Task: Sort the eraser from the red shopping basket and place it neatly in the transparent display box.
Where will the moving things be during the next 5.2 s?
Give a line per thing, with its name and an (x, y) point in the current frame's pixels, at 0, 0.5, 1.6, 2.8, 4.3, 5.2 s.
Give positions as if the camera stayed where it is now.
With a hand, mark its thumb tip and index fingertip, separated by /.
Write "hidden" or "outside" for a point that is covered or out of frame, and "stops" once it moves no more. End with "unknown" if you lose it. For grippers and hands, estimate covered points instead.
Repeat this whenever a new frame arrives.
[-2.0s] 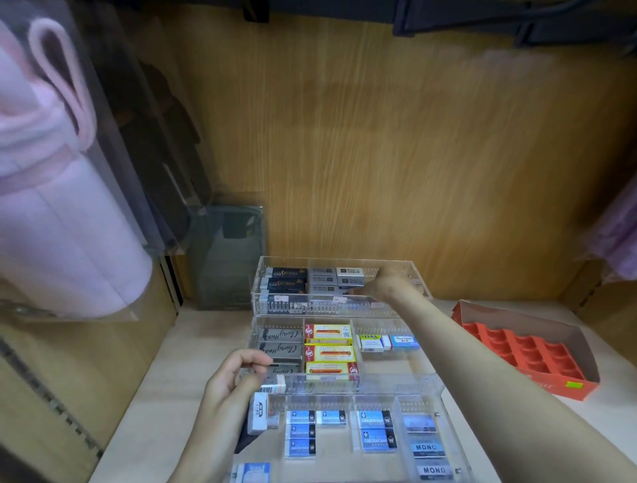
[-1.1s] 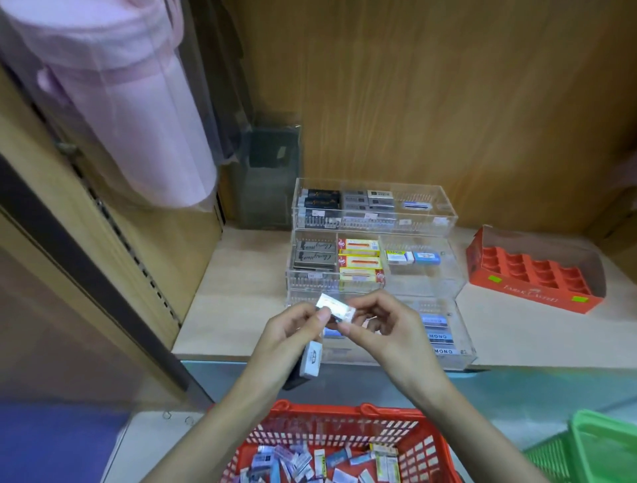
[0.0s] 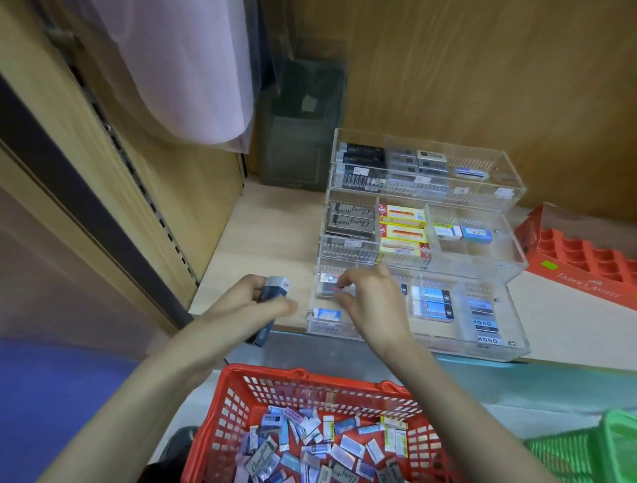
dark Faber-Castell eraser: (269, 309) (284, 299) (340, 280) (366, 151) hidden hidden
small white wrapped eraser: (344, 290) hidden hidden (330, 291) stops
left hand: (303, 301)/(287, 293) (308, 314)/(298, 285) (335, 282)/(332, 254) (332, 264)/(330, 218) outside/(279, 454) outside/(284, 476)
right hand: (338, 286)/(337, 280) (348, 283)/(341, 276) (351, 298)/(356, 277) (376, 148)/(379, 146) outside/(338, 477) outside

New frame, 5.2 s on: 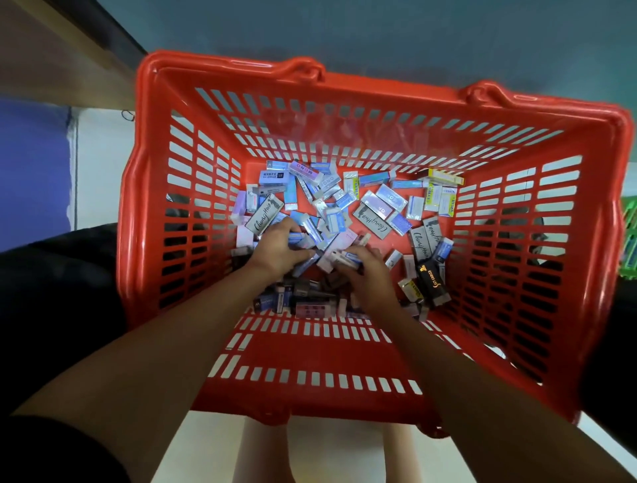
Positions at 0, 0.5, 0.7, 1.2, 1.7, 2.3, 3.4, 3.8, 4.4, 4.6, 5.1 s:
white eraser with barcode: (345, 261) (377, 261) (389, 252) (475, 262) hidden hidden hidden hidden hidden hidden hidden
blue eraser with black end: (300, 240) (297, 242) (298, 240) (368, 63) hidden hidden hidden hidden hidden hidden hidden
left hand: (313, 252)/(298, 238) (298, 251)/(297, 236) (310, 248)/(303, 237) (425, 123)/(434, 53) unknown
right hand: (338, 264)/(340, 255) (367, 268)/(370, 255) (377, 261)/(382, 243) (470, 311)/(471, 278) unknown

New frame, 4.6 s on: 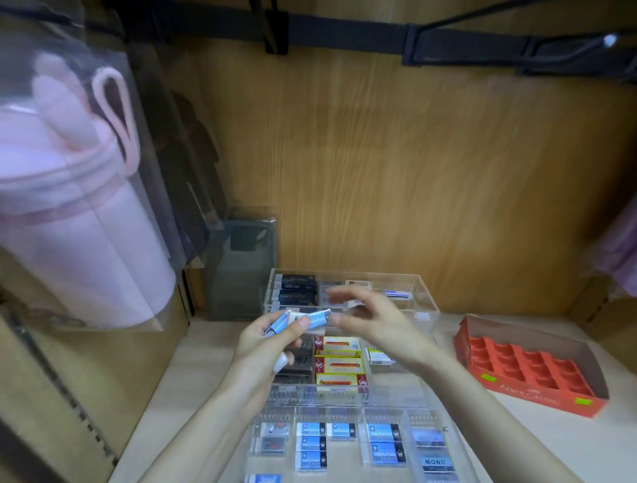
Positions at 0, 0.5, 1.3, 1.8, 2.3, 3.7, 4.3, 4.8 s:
blue eraser with black end: (317, 319) (327, 325) (341, 449) stops
white eraser with black logo: (300, 322) (301, 326) (279, 432) (285, 431) (293, 421) (332, 280) stops
blue eraser with black end: (279, 324) (269, 325) (233, 436) (238, 440) (246, 426) (290, 347) (322, 359) (319, 414)
small white wrapped eraser: (281, 362) (272, 367) outside outside (251, 481) (275, 399) (286, 409) (269, 472)
left hand: (308, 319)/(303, 313) (291, 314)/(295, 313) (257, 420)/(261, 419) (260, 424)/(266, 416) (270, 409)/(278, 407) (288, 340)/(289, 347) (299, 337)/(322, 350) (327, 436)/(320, 447)
right hand: (328, 316)/(323, 293) (325, 336)/(323, 317) (349, 445)/(339, 425) (322, 434)/(321, 412) (294, 441)/(300, 419) (369, 277)/(365, 285) (332, 374)/(331, 353) (328, 405)/(323, 400)

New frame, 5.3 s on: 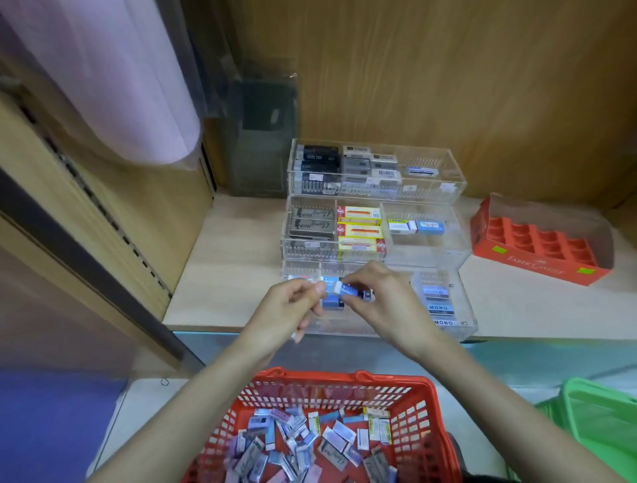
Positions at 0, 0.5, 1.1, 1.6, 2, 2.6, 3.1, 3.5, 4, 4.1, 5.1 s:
blue eraser with black end: (352, 291) (357, 300) hidden hidden hidden hidden hidden hidden hidden hidden (361, 303)
small white wrapped eraser: (298, 334) (307, 291) (309, 298) (301, 299) (303, 295) (294, 281) stops
left hand: (320, 283)/(325, 298) (308, 289)/(305, 274) (310, 302)/(307, 286) (290, 304)/(287, 301) (270, 298)/(267, 296) (269, 305)/(269, 300) (256, 320)/(258, 315) (238, 347)/(245, 348) (245, 348)/(250, 352) (242, 349)/(250, 351) (267, 471)/(265, 451)
right hand: (344, 292)/(340, 281) (356, 295)/(351, 290) (322, 295)/(328, 280) (306, 305)/(302, 291) (301, 291)/(301, 287) (315, 292)/(308, 287) (314, 288)/(314, 286) (297, 286)/(303, 276) (322, 288)/(330, 310) (322, 293)/(328, 308) outside/(330, 464)

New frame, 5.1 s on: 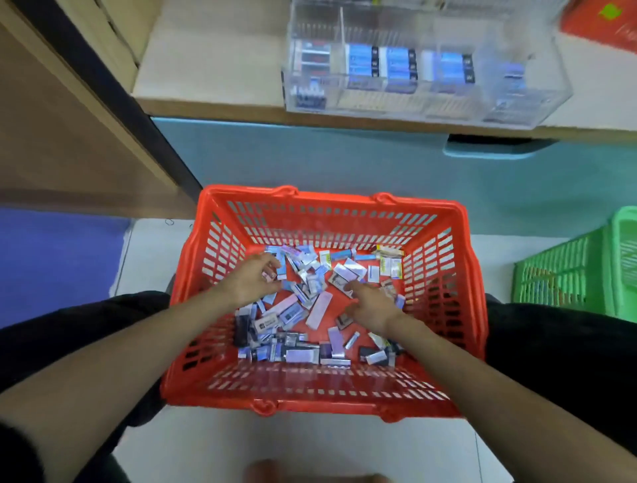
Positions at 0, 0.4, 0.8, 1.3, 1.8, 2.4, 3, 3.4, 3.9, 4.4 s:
grey Chung Hwa eraser: (340, 284) (340, 284) (337, 282) (337, 283) (342, 267) (368, 180) (362, 63) (371, 50) (451, 33) (447, 16)
lilac MONO eraser: hidden (344, 272) hidden hidden hidden (419, 208) (432, 89) (455, 73) (568, 41) (531, 49)
lilac MONO eraser: hidden hidden hidden hidden hidden (364, 162) (387, 51) (395, 35) hidden hidden
small white wrapped eraser: hidden hidden hidden hidden hidden hidden (321, 104) (330, 96) (412, 83) (411, 59)
light blue sleeved eraser: hidden hidden hidden hidden (303, 258) (307, 176) (281, 80) (289, 69) (375, 61) (377, 43)
left hand: (280, 284)/(277, 270) (308, 283)/(301, 263) (325, 286)/(315, 265) (311, 285)/(305, 277) (324, 265)/(307, 256) (355, 186)/(350, 179) (341, 69)/(329, 79) (350, 50)/(338, 65) (437, 31)/(416, 51) outside/(402, 8)
right hand: (348, 305)/(343, 286) (341, 288)/(354, 262) (328, 291)/(349, 272) (332, 292)/(339, 282) (347, 269)/(345, 263) (379, 176)/(366, 174) (402, 130)/(412, 83) (436, 56)/(447, 58) (578, 35)/(625, 37) (534, 51)/(542, 35)

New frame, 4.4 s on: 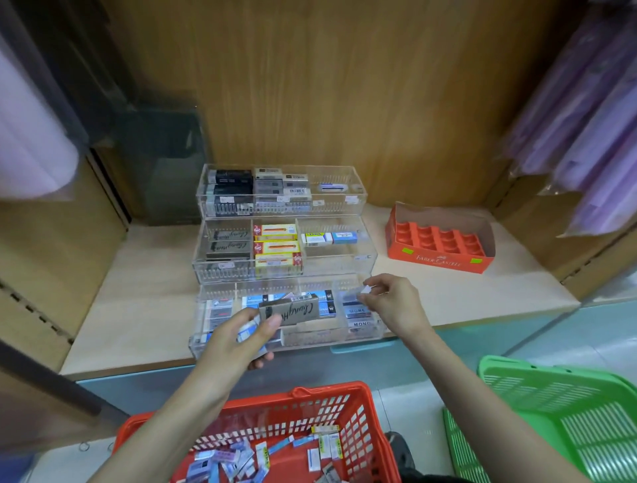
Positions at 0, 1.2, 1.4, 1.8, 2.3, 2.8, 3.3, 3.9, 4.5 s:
grey Chung Hwa eraser: (290, 312) (262, 314) (244, 310) (229, 242) stops
lilac MONO eraser: hidden hidden (213, 330) (179, 286) (159, 284) (168, 298) (241, 303) (363, 293) (355, 299)
small white wrapped eraser: (273, 339) (237, 354) (220, 354) (186, 322) (165, 321) (175, 321) (227, 326) (260, 323) (261, 327)
light blue sleeved eraser: (249, 334) (214, 359) (195, 362) (167, 332) (146, 333) (152, 334) (206, 336) (248, 351) (252, 355)
left hand: (277, 311)/(266, 300) (235, 324)/(247, 337) (209, 323)/(224, 340) (173, 295)/(189, 307) (153, 293)/(172, 305) (159, 290)/(186, 298) (215, 299)/(233, 309) (276, 324)/(270, 312) (273, 323)/(267, 316)
right hand: (361, 296)/(364, 284) (262, 330)/(256, 302) (245, 326)/(239, 297) (229, 253)/(238, 232) (228, 252)/(225, 259) (203, 306)/(191, 286) (254, 313)/(255, 298) (372, 296)/(366, 281) (359, 303)/(356, 291)

